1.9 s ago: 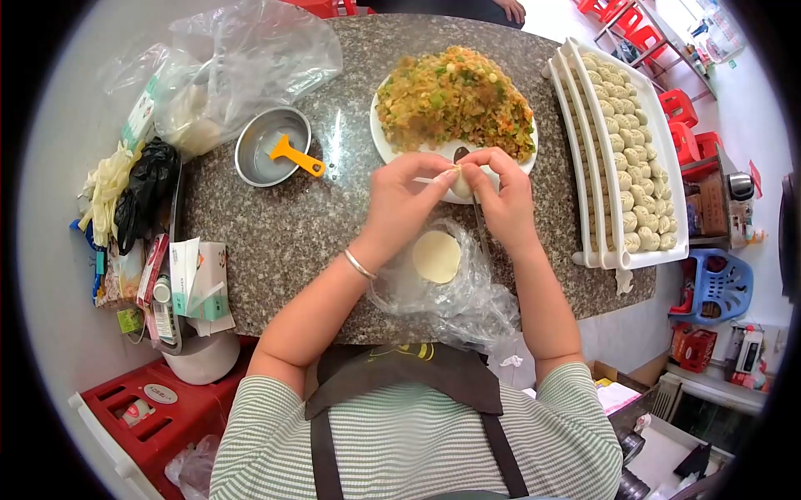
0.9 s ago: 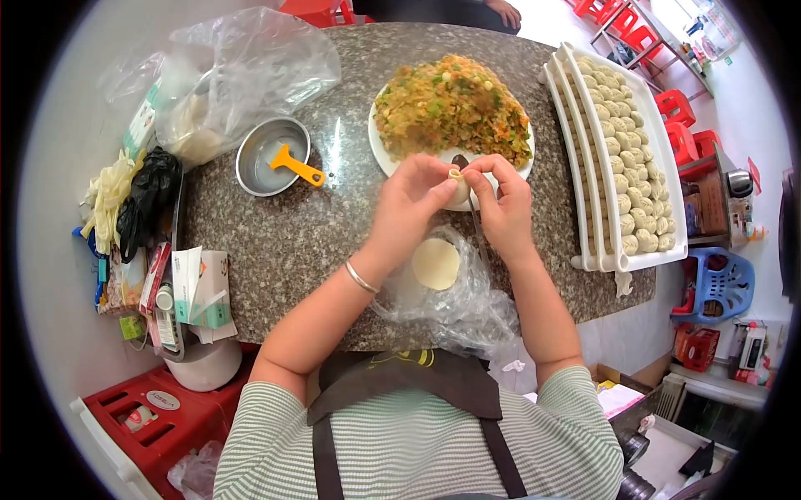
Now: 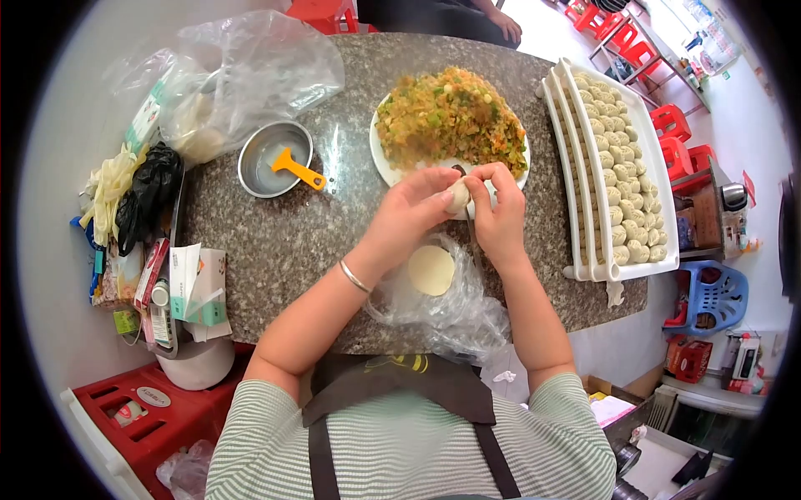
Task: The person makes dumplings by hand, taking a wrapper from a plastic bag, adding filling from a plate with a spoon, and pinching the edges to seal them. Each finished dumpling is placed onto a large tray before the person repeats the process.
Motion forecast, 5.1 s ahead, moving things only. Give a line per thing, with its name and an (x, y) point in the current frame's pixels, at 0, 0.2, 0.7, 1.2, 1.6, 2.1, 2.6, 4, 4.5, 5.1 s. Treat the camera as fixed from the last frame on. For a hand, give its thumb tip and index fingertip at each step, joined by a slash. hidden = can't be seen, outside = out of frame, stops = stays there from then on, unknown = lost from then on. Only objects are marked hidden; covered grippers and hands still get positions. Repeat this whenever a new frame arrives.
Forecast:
pleated dumpling: (457, 196) (458, 194) (466, 204) (656, 175) (651, 177) hidden hidden hidden hidden hidden
round dough wrapper / dumpling: (431, 270) (431, 270) (431, 270) (431, 270) (428, 270) (426, 282) (435, 251) (332, 265) (309, 281) (295, 285)
small clear plastic bag: (446, 306) (446, 306) (446, 306) (446, 306) (446, 306) (446, 306) (446, 306) (437, 261) (415, 214) (509, 239)
left hand: (447, 192)/(456, 179) (441, 182)/(458, 176) (463, 201)/(468, 171) (428, 281)/(436, 261) (424, 278)/(430, 254) (420, 275)/(416, 261) (428, 276)/(426, 247) (319, 289)/(325, 262) (297, 304)/(300, 280) (285, 308)/(286, 286)
right hand: (466, 180)/(472, 182) (475, 175)/(469, 163) (458, 226)/(463, 187) (652, 169)/(657, 165) (656, 173)/(650, 164) (452, 307)/(456, 281) (445, 284)/(442, 271) (474, 298)/(478, 274) (406, 265)/(429, 239) (507, 275)/(506, 256)

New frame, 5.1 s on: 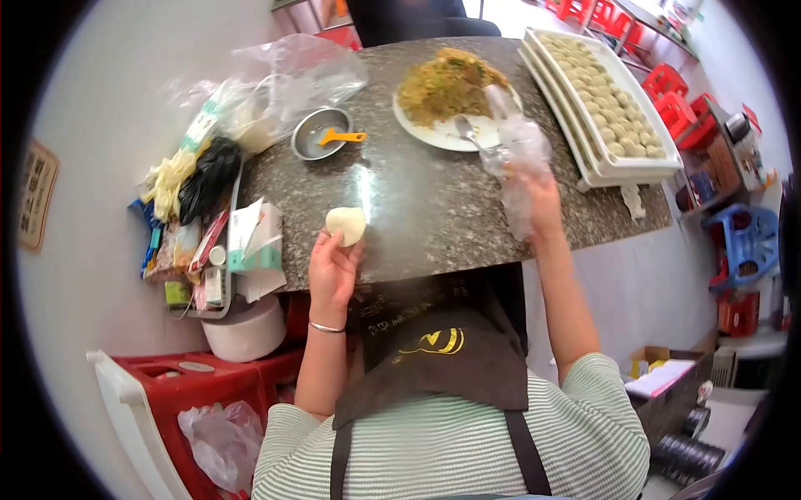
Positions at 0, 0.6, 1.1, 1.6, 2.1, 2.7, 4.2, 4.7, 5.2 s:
round dough wrapper / dumpling: (345, 225) (372, 206) (371, 213) (364, 217) (378, 212) (419, 169) (415, 164) (434, 151) (419, 139)
small clear plastic bag: (518, 160) (567, 291) hidden hidden hidden hidden hidden hidden hidden
metal spoon: (477, 144) (477, 144) (477, 144) (477, 144) (477, 144) (477, 144) (458, 125) (474, 146) (454, 146)
left hand: (337, 234)/(338, 217) (349, 219)/(360, 203) (351, 215)/(362, 202) (348, 221)/(357, 204) (362, 213)/(374, 203) (409, 165)/(419, 157) (408, 162)/(419, 153) (415, 137)/(435, 138) (400, 129)/(420, 128)
right hand: (517, 169)/(512, 156) (582, 280)/(580, 269) (539, 230)/(534, 229) (534, 241)/(531, 241) (583, 274)/(583, 273) (530, 178)/(540, 151) (477, 130)/(466, 123) (489, 154)/(481, 142) (474, 157)/(465, 144)

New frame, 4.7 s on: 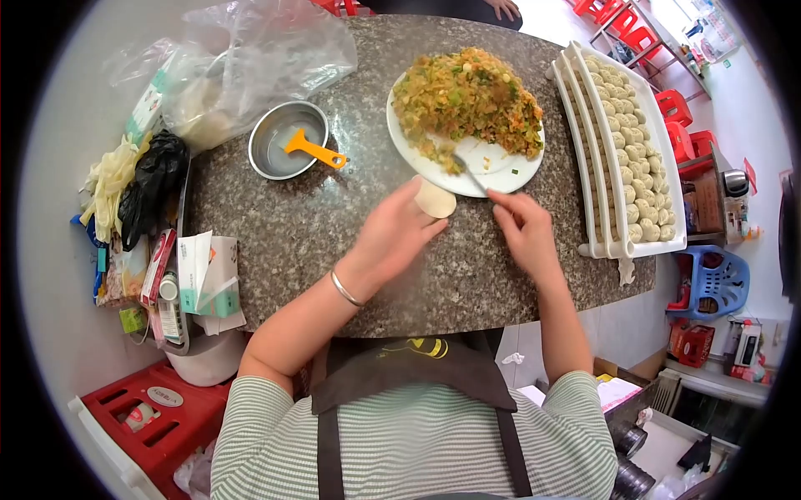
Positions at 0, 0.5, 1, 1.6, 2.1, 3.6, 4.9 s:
round dough wrapper / dumpling: (434, 199) (419, 183) (418, 187) (412, 190) (412, 181) (447, 156) (457, 171)
metal spoon: (481, 186) (457, 184) (455, 200) (459, 202) (448, 200) hidden (505, 177)
left hand: (415, 180)/(438, 178) (395, 167)/(422, 164) (396, 175)/(418, 167) (392, 170)/(415, 168) (387, 163)/(414, 158) (437, 174)/(440, 158) (447, 181)/(449, 169)
right hand: (499, 210)/(493, 191) (482, 213)/(474, 194) (483, 234)/(476, 214) (495, 232)/(482, 216) (485, 230)/(475, 208) (466, 156)/(462, 153) (468, 169)/(469, 165)

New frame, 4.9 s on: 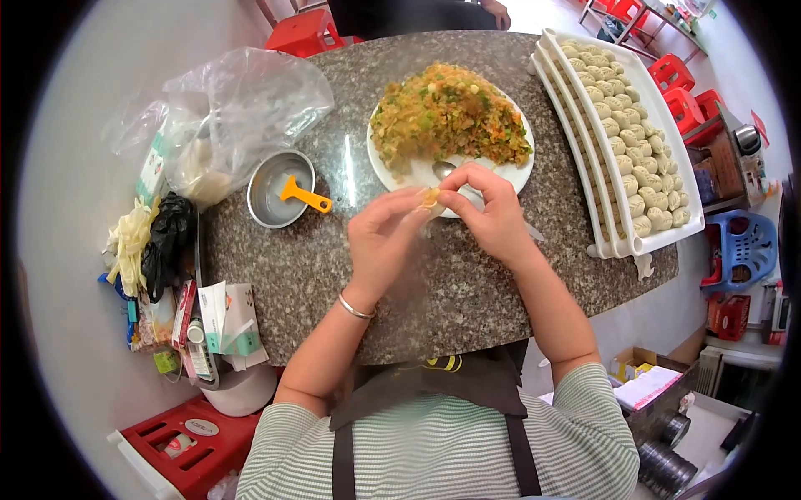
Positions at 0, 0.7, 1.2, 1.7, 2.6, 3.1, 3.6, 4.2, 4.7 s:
round dough wrapper / dumpling: (432, 200) (469, 178) (476, 173) (470, 177) (471, 173) (463, 177) (462, 178) (465, 179) (471, 182)
left hand: (423, 213)/(423, 200) (461, 188)/(462, 171) (461, 185)/(463, 170) (466, 185)/(457, 148) (456, 181)/(455, 162) (457, 179)/(455, 166) (462, 181)/(459, 170) (456, 181)/(452, 158) (459, 184)/(457, 171)
right hand: (441, 196)/(444, 192) (478, 171)/(478, 166) (483, 166)/(483, 165) (479, 170)/(480, 166) (480, 165)/(482, 164) (475, 173)/(477, 167) (477, 166)/(476, 168) stops

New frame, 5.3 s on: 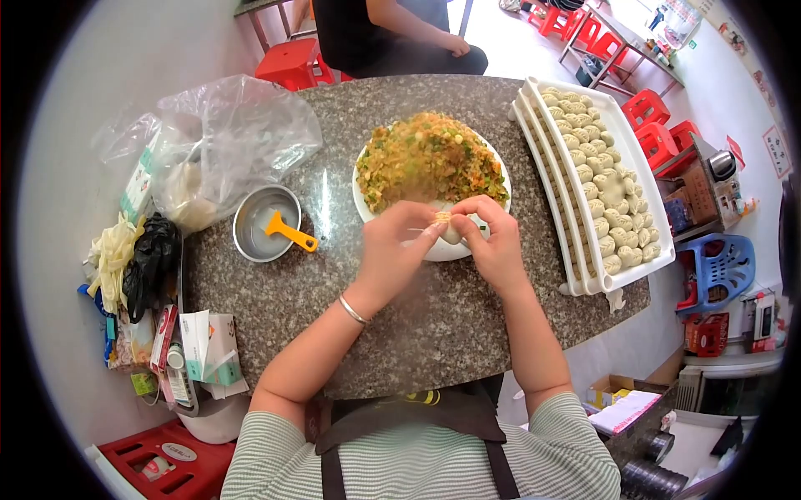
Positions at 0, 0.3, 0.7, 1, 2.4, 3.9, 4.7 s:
round dough wrapper / dumpling: (449, 227) (452, 232) (454, 232) (451, 234) (441, 234) (605, 189) hidden
metal spoon: hidden hidden hidden hidden hidden (471, 248) (453, 235)
left hand: (440, 227)/(432, 216) (438, 231)/(438, 221) (434, 229)/(437, 220) (441, 230)/(440, 223) (438, 222)/(437, 215) (446, 232)/(447, 218) (408, 193)/(438, 198)
right hand: (456, 219)/(459, 215) (456, 219)/(458, 217) (460, 216)/(461, 216) (453, 221)/(457, 216) (450, 218)/(453, 219) (589, 203)/(603, 169) (637, 147)/(628, 134)

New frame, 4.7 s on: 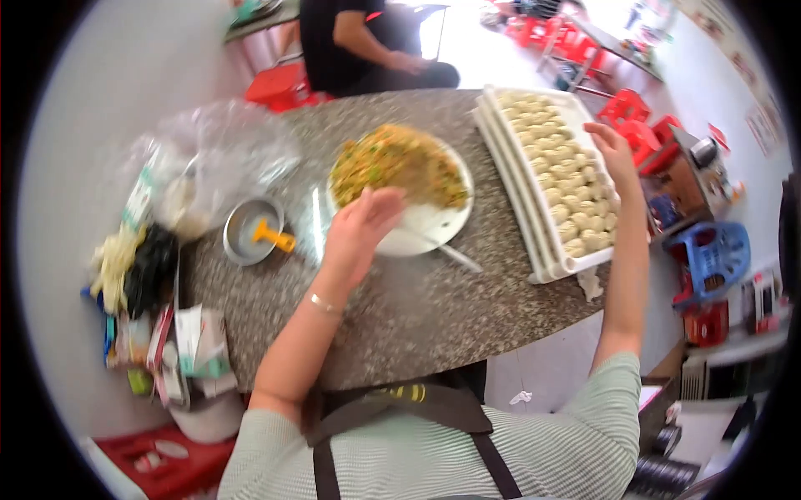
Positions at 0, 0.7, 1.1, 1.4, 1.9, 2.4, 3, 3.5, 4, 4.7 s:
large clear plastic bag: (219, 160) (219, 160) (222, 162) (223, 161) (231, 162) (222, 175) (182, 154) (161, 253) (284, 462) (369, 381)
bagged stack of dumpling wrappers: (183, 210) (183, 210) (183, 210) (183, 210) (190, 212) (184, 214) (147, 192) (144, 314) (285, 431) (361, 282)
left hand: (365, 190)/(394, 194) (290, 232)/(281, 197) (193, 138)/(196, 138) (169, 174)/(169, 169) (172, 204)/(174, 195) (165, 202)/(167, 199) (108, 174)/(116, 165) (82, 315)/(81, 301) (204, 492)/(195, 490) (264, 391)/(232, 360)
right hand: (593, 135)/(584, 124) (405, 212)/(396, 195) (380, 229)/(375, 220) (384, 228)/(379, 223) (376, 239)/(370, 232) (377, 241)/(373, 231) (368, 244)/(363, 226) (217, 202)/(207, 56) (272, 444)/(239, 415) (352, 452)/(330, 441)

